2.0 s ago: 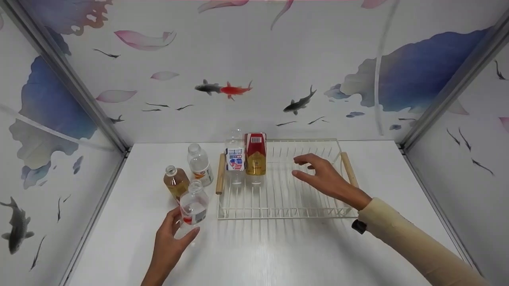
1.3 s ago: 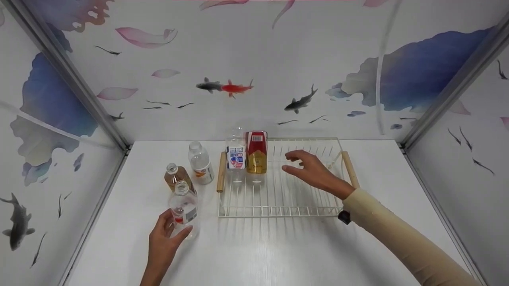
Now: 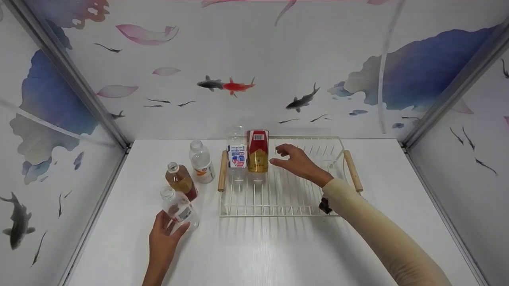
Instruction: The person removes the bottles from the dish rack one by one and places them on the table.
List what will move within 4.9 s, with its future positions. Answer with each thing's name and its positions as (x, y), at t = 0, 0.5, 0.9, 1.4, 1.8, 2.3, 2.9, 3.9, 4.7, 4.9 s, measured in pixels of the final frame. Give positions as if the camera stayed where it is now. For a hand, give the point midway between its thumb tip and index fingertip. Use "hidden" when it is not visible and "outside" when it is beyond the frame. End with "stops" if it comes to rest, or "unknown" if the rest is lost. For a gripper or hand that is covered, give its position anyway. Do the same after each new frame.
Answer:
bottle with red and gold label: (258, 153) (258, 153) (258, 153) (258, 153) (258, 153) (258, 153) (258, 153) (258, 153) (274, 148) (284, 147)
left hand: (186, 214) (184, 218) (185, 229) (206, 229) (217, 222) (226, 210) (233, 201) stops
right hand: (277, 155) (277, 156) (280, 155) (282, 155) (281, 156) (276, 156) (271, 156) (264, 155) (281, 151) (291, 150)

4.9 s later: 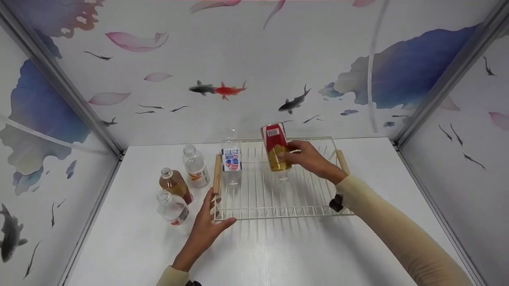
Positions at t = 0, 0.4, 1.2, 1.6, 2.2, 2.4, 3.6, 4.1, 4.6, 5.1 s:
bottle with red and gold label: (277, 149) (296, 146) (316, 147) (322, 149) (320, 161) (318, 163) (310, 175) (306, 181) (302, 187) (299, 192)
right hand: (284, 152) (303, 149) (326, 149) (332, 152) (330, 162) (329, 165) (321, 176) (315, 182) (310, 187) (307, 192)

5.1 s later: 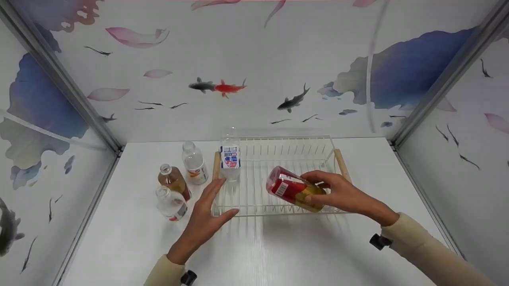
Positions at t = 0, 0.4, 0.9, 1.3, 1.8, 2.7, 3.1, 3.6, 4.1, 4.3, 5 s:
bottle with red and gold label: (297, 190) (295, 194) (293, 200) (291, 204) (291, 210) (288, 218) (289, 222) (288, 225) (286, 229) stops
left hand: (236, 195) (244, 196) (255, 200) (263, 203) (272, 206) (286, 218) (289, 223) (290, 226) (286, 230) (284, 232) (287, 235)
right hand: (305, 190) (303, 195) (300, 199) (299, 202) (298, 207) (297, 217) (295, 222) (293, 226) (297, 210) (299, 203) (307, 187)

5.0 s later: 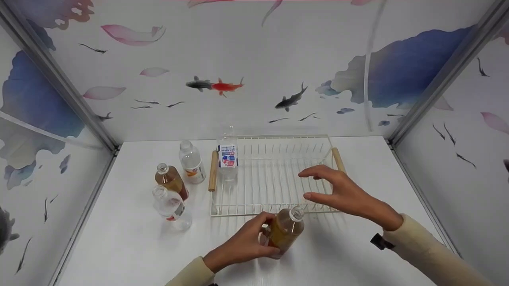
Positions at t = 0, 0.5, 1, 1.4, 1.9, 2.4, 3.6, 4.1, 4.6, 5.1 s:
left hand: (285, 234) (290, 238) (296, 236) (298, 234) (299, 235) (297, 236) (273, 229) (264, 230) (258, 226) (247, 216)
right hand: (305, 186) (308, 180) (309, 179) (309, 179) (309, 179) (307, 179) (310, 177) (310, 175) (307, 173) (305, 171)

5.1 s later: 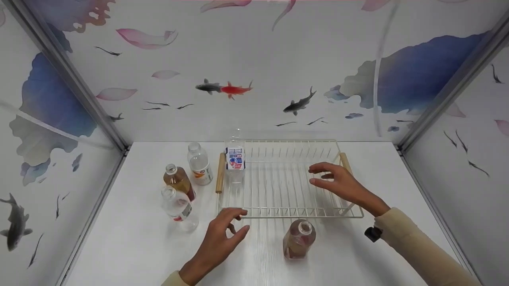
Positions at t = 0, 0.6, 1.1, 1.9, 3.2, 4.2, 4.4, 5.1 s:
left hand: (254, 219) (241, 202) (238, 197) (235, 197) unknown
right hand: (312, 176) (307, 172) (304, 171) (298, 168) (273, 165) (255, 160) (253, 159) (243, 163)

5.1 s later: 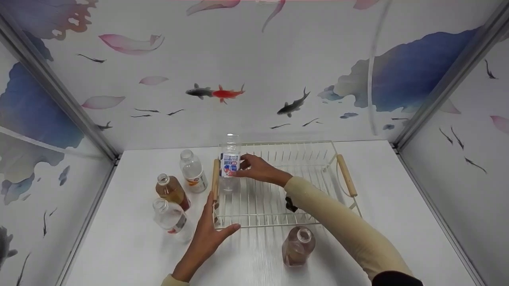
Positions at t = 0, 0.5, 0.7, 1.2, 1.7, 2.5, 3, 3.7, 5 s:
clear bottle with blue and white label: (230, 162) (231, 160) (240, 156) (259, 150) (268, 152) (284, 157) (288, 163) (291, 171) (292, 180)
right hand: (238, 169) (241, 166) (247, 164) (265, 158) (274, 161) (291, 167) (295, 173) (300, 180) (303, 188)

